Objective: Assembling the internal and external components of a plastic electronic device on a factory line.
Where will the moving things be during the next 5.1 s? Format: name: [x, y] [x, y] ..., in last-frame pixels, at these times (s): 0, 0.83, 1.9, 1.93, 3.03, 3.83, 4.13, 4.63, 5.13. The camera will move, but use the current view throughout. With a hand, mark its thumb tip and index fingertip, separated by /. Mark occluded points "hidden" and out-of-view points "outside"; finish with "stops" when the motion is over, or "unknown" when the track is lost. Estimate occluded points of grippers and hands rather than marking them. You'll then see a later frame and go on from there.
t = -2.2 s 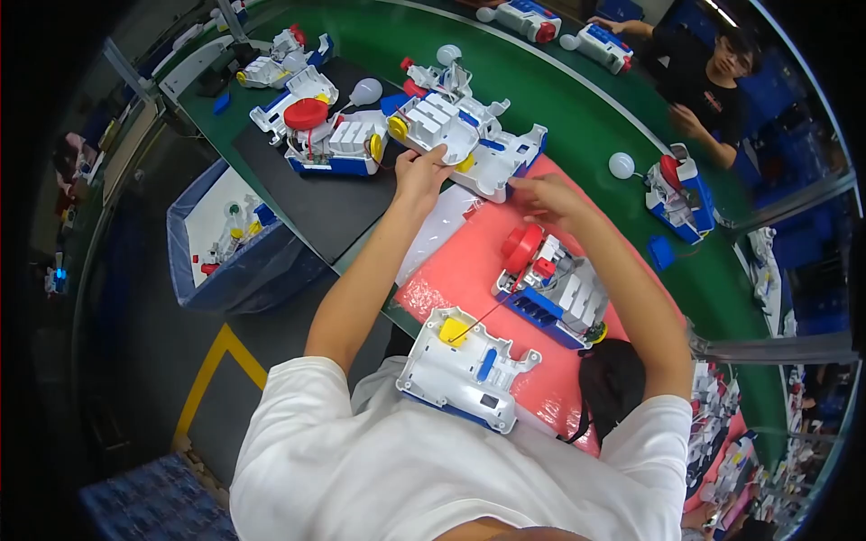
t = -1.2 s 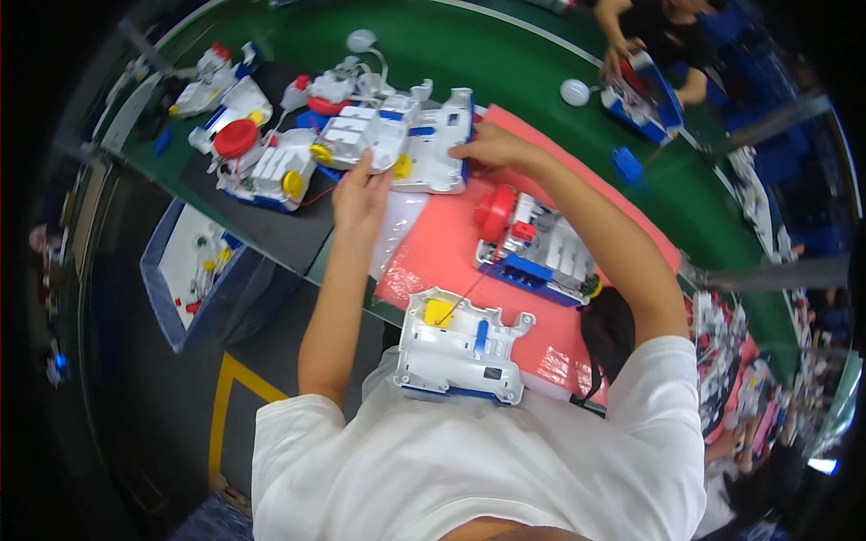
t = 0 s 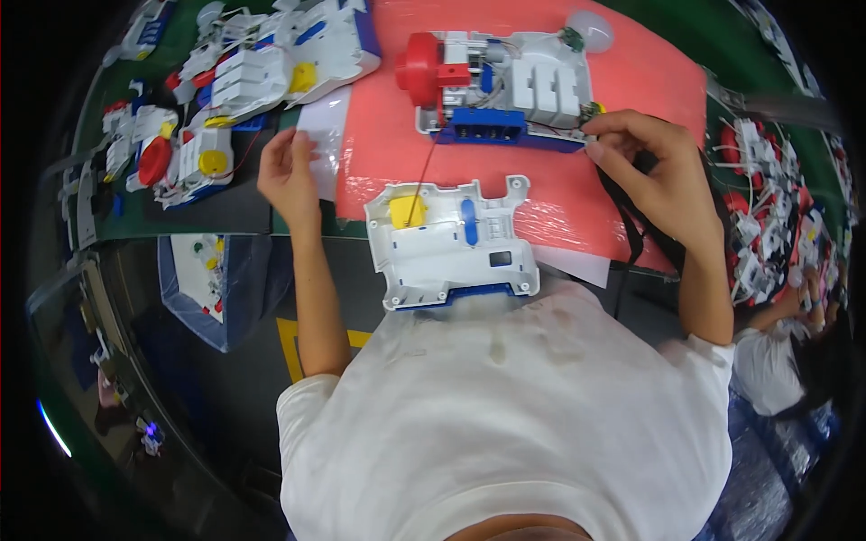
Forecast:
white and blue cover shell with yellow speaker: [452, 245] [452, 245] [452, 247] [450, 245] [552, 38] [579, 33] [588, 27] [588, 40] [508, 41]
white and blue cover shell with yellow speaker: [329, 51] [349, 36] [334, 14] stops
left hand: [302, 134]/[292, 130] [293, 83]/[277, 76] [405, 282]/[374, 224] [402, 279]/[371, 224] outside [491, 82]/[497, 67] [512, 49]/[523, 66] [550, 5]/[561, 9] outside
right hand: [597, 152]/[592, 132] [397, 58]/[388, 30] [545, 275]/[510, 253] [542, 277]/[511, 254] [663, 32]/[621, 29] [670, 49]/[644, 37] [669, 58]/[643, 38] [588, 186]/[594, 117] outside

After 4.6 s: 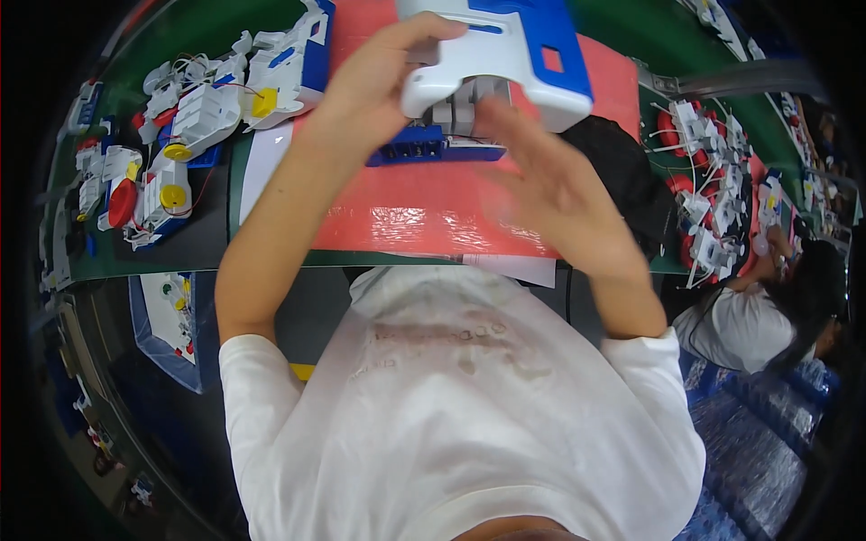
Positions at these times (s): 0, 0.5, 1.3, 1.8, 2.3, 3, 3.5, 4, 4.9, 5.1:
white and blue cover shell with yellow speaker: [501, 51] [428, 64] [451, 47] [450, 45] [429, 32] [432, 42] [427, 40] [432, 43] [430, 46] [424, 48]
left hand: [453, 25]/[470, 26] outside outside [396, 42]/[400, 16] [360, 42]/[344, 14] [371, 62]/[343, 28] [367, 60]/[340, 28] [369, 63]/[344, 29] [365, 56]/[349, 30] [355, 56]/[349, 29]
right hand: [496, 184]/[501, 121] outside outside outside/[501, 17] [472, 49]/[460, 45] [455, 66]/[449, 49] [457, 75]/[453, 50] [476, 67]/[465, 32] [463, 72]/[461, 34] [479, 82]/[465, 47]

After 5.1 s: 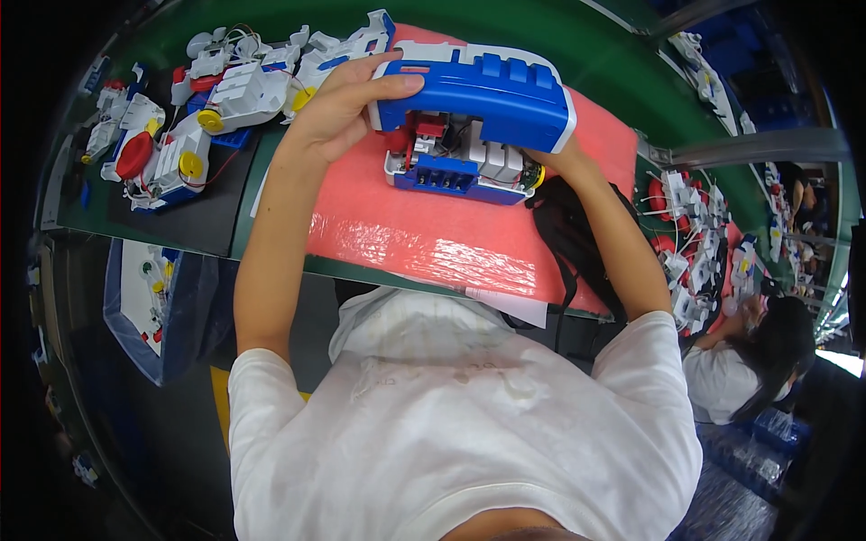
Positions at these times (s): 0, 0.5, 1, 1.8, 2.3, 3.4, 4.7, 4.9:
white and blue cover shell with yellow speaker: [472, 91] [473, 91] [472, 101] [473, 131] [469, 132] stops
device body with red nozzle and blue battery box: [460, 158] [460, 158] [460, 158] [460, 158] [460, 158] [460, 158] [458, 182] [457, 184]
left hand: [422, 81]/[409, 55] [430, 82]/[412, 59] [436, 95]/[403, 67] [410, 170]/[415, 98] [404, 166]/[409, 105] [407, 154]/[402, 111] [403, 121]/[407, 151] [400, 125]/[403, 161]
right hand: [504, 132]/[501, 98] [536, 134]/[530, 112] [547, 96]/[531, 106] [540, 146]/[534, 141] [531, 149]/[522, 149] [525, 157]/[522, 147] [537, 125]/[514, 132] [527, 136]/[511, 138]

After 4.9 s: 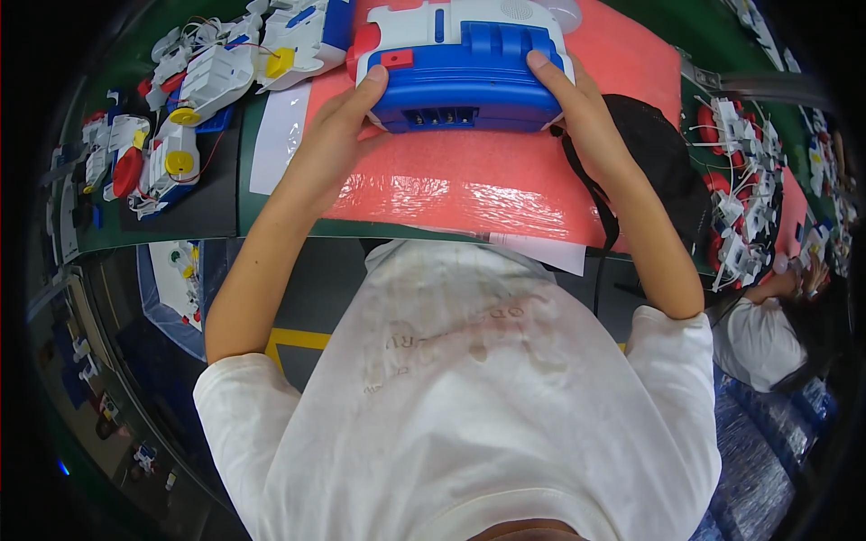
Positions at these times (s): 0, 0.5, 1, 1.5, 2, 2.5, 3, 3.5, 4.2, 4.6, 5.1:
left hand: [375, 64]/[396, 101] [413, 119]/[361, 66] [416, 117]/[362, 52] [417, 113]/[381, 32] [415, 113]/[381, 41] [412, 113]/[379, 41] [414, 111]/[374, 39] [410, 106]/[370, 29] [399, 105]/[377, 34] [393, 100]/[379, 39] [370, 83]/[345, 51]
right hand: [538, 53]/[524, 57] [543, 72]/[533, 70] [557, 59]/[540, 69] [550, 30]/[533, 59] [555, 36]/[533, 60] [562, 30]/[534, 46] [565, 29]/[537, 45] [567, 23]/[540, 38] [563, 38]/[543, 50] [564, 37]/[543, 48] [561, 46]/[549, 59]

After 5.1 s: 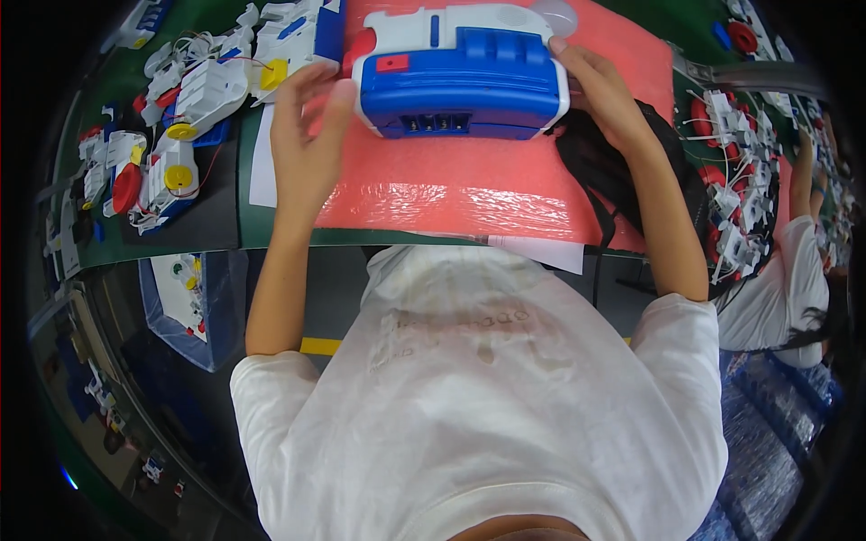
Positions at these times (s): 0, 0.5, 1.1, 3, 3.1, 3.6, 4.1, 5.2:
white and blue cover shell with yellow speaker: [460, 62] [457, 68] [458, 61] [477, 115] [470, 113] [446, 94] [438, 100] [473, 113]
device body with red nozzle and blue battery box: [455, 124] [453, 127] [454, 123] [475, 133] [470, 132] [460, 153] stops
translucent white bulb: [553, 18] [553, 18] [553, 18] [579, 14] [521, 22] [550, 25] stops
left hand: [364, 95]/[338, 63] [389, 87]/[393, 106] [389, 62]/[394, 70] [388, 59]/[387, 54] [387, 58]/[389, 62] [410, 179]/[374, 47] [416, 166]/[375, 47] [523, 152]/[565, 47]
right hand: [552, 48]/[541, 61] [531, 69]/[530, 77] [524, 59]/[503, 69] [541, 49]/[529, 60] [527, 43]/[523, 72] [502, 142]/[447, 29] [481, 144]/[415, 39] [504, 168]/[550, 99]

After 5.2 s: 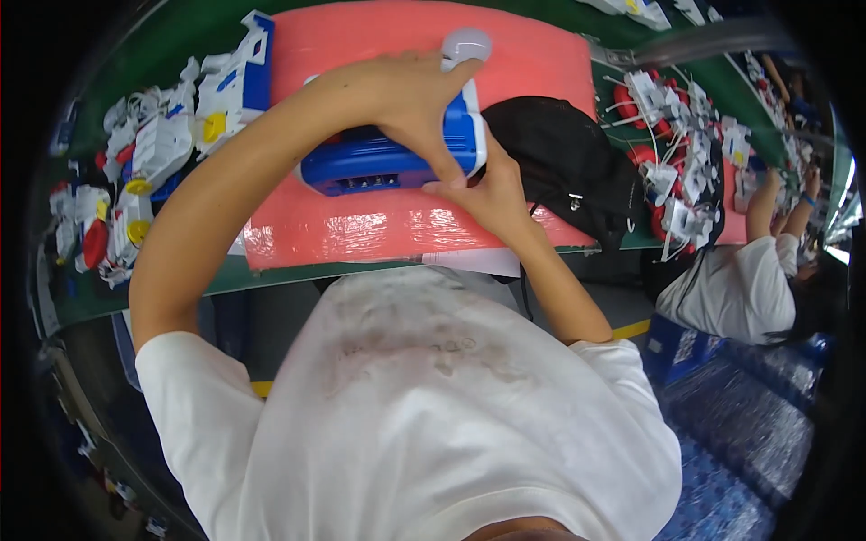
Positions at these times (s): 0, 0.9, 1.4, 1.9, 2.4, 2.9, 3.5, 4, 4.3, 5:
white and blue cover shell with yellow speaker: [392, 142] [424, 125] [420, 169] [427, 181] [421, 170] [419, 174] [417, 157] [431, 159] [416, 115] [407, 133]
device body with red nozzle and blue battery box: [383, 181] [428, 163] [433, 126] [430, 136] [431, 121] [432, 129] [425, 149] [419, 168] [415, 180] [414, 192]
translucent white bulb: [467, 47] [463, 46] [479, 95] [526, 116] [529, 111] [532, 119] [510, 91] [514, 83] stops
left hand: [441, 171]/[474, 62] [406, 181]/[468, 69] [444, 237]/[422, 119] [451, 231]/[434, 129] [444, 214]/[418, 118] [445, 206]/[413, 126] [425, 205]/[424, 102] [396, 207]/[484, 109] [408, 172]/[470, 64] [388, 198]/[401, 102]
right hand: [429, 189]/[466, 115] [466, 150]/[466, 106] [486, 137]/[453, 123] [522, 128]/[514, 92] [501, 125]/[531, 92] [508, 133]/[523, 109] [493, 101]/[503, 104] [493, 174]/[473, 176] [497, 140]/[434, 124] [425, 205]/[482, 125]

